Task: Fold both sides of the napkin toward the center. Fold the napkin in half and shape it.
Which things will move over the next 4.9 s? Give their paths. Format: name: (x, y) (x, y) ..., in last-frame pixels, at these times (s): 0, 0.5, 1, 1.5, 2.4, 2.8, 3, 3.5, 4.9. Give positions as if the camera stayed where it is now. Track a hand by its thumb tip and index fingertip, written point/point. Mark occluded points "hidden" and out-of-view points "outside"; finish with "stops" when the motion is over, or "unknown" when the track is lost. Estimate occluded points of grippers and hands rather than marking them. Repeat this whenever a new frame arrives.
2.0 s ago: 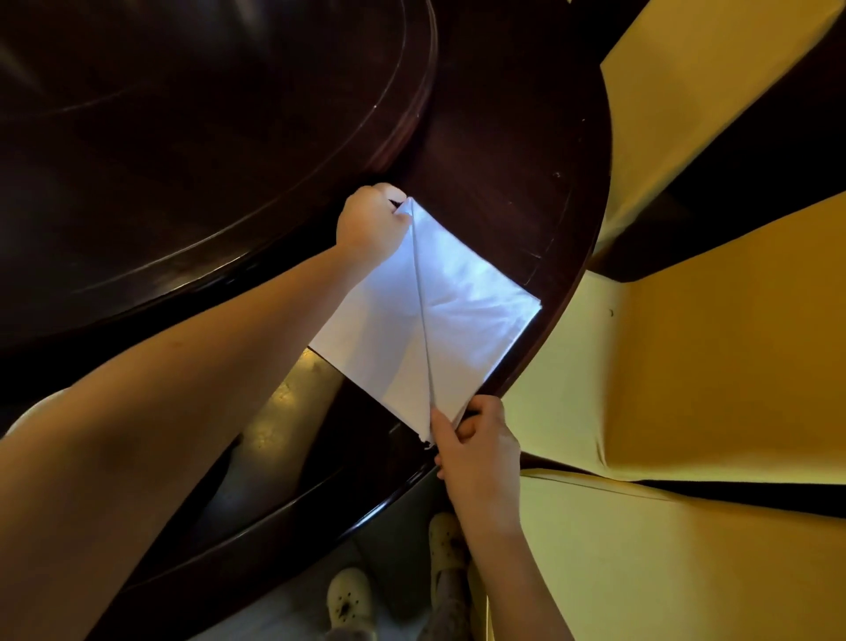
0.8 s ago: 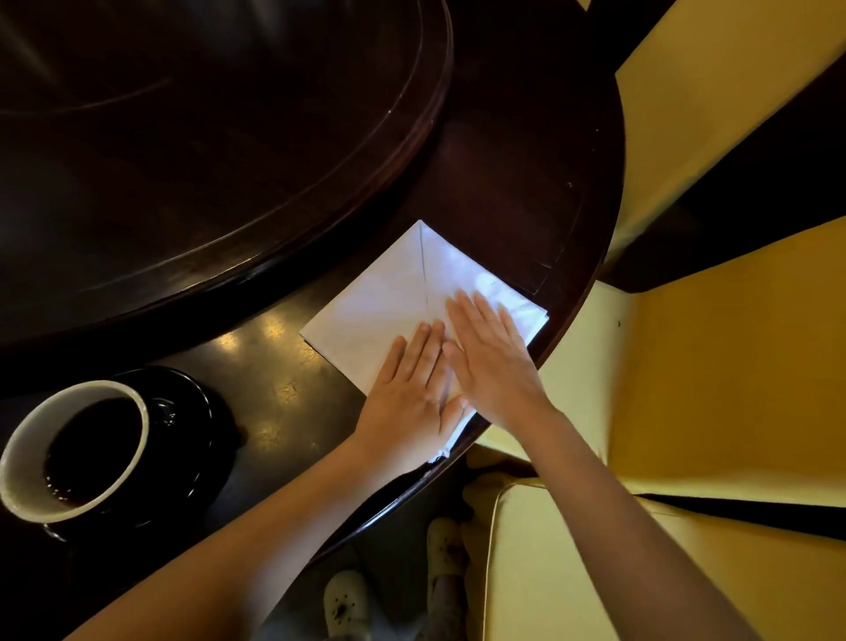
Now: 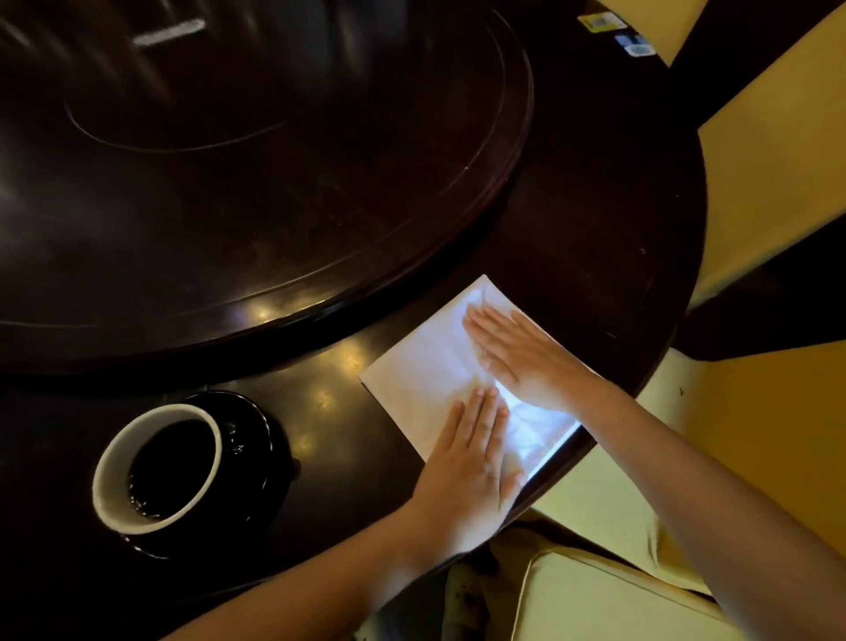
white cloth napkin: (476, 381) (485, 382) (484, 382) (492, 390) (488, 395) (496, 335) (500, 335) (493, 303) (483, 403)
left hand: (522, 460)/(497, 408) (522, 472)/(500, 408) (520, 473)/(497, 412) (391, 343)/(383, 311) (391, 366)/(386, 370) (371, 307)/(365, 296) (359, 273)/(362, 260) (336, 257)/(347, 228) (372, 358)/(377, 350)
right hand: (484, 352)/(469, 309) (478, 286)/(478, 251) (458, 315)/(440, 282) (573, 309)/(577, 333) (591, 382)/(595, 377) (624, 328)/(624, 317) (646, 292)/(641, 280) (637, 287)/(627, 259) (573, 354)/(587, 361)

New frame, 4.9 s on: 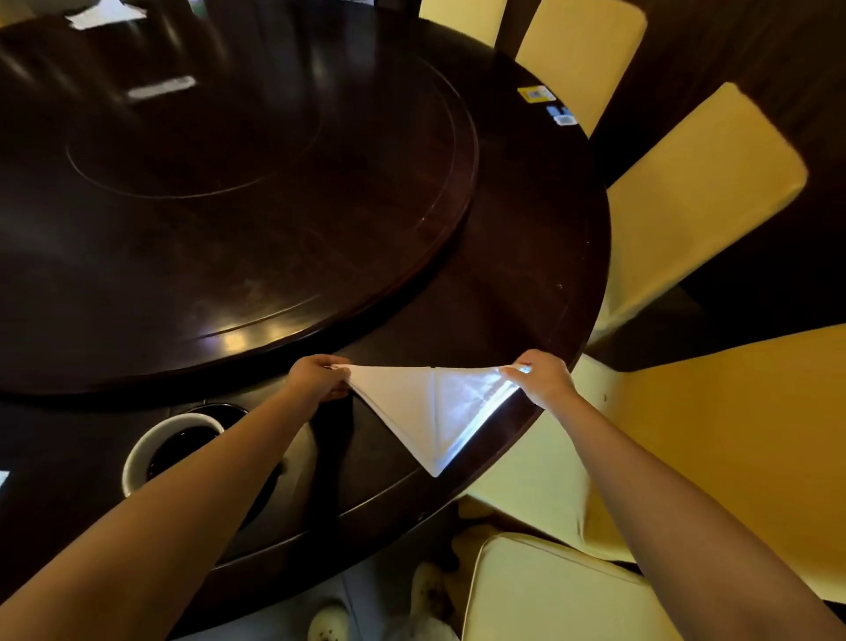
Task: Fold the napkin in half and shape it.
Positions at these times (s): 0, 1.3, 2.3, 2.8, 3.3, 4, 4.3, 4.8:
white cloth napkin: (435, 407) (421, 406) (414, 396) (402, 398) (395, 393) (403, 398) (417, 394) (409, 397)
left hand: (346, 374)/(350, 367) (412, 462)/(411, 454) (379, 442)/(378, 448) (378, 442)/(374, 454) (380, 440)/(372, 451) (370, 423)/(368, 420) (423, 415)/(395, 384) (419, 475)/(396, 430)
right hand: (503, 367)/(515, 372) (510, 430)/(492, 410) (405, 331)/(406, 326) (396, 329)/(395, 326) (371, 387)/(364, 357) (383, 346)/(374, 320) stops

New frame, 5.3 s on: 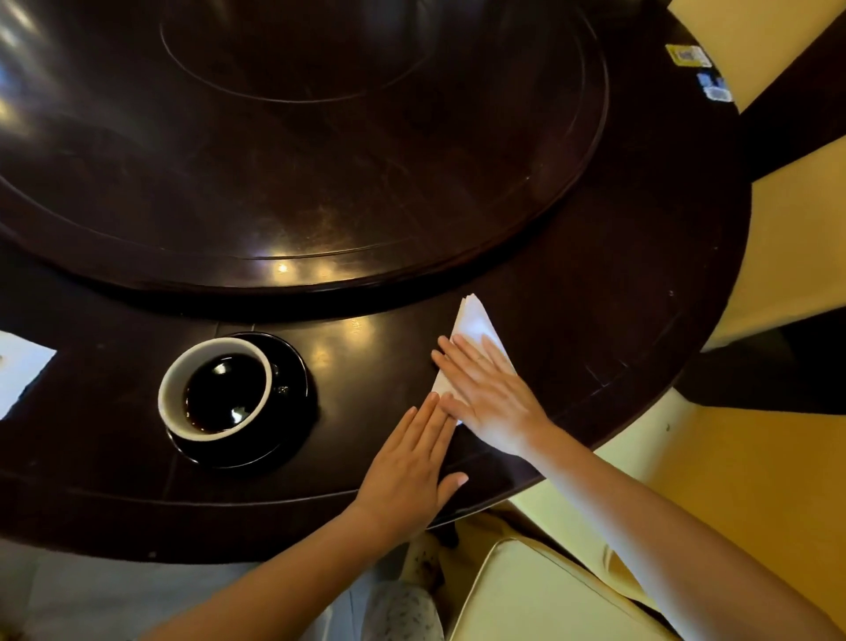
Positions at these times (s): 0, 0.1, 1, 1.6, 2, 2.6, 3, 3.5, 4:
white cloth napkin: (469, 363) (466, 363) (472, 361) (406, 355) (345, 390) (358, 403) (367, 395) (375, 390) (376, 395)
left hand: (468, 464)/(446, 411) (466, 463)/(444, 408) (480, 432)/(458, 392) (383, 393)/(392, 379) (349, 460)/(342, 434) (362, 465)/(348, 435) (360, 477)/(343, 440) (362, 473)/(355, 442) (366, 477)/(358, 453)
right hand: (443, 395)/(440, 351) (459, 388)/(453, 343) (523, 379)/(503, 371) (434, 325)/(424, 316) (357, 347)/(344, 345) (370, 351)/(354, 348) (397, 346)/(387, 344) (419, 339)/(415, 332) (454, 331)/(452, 318)

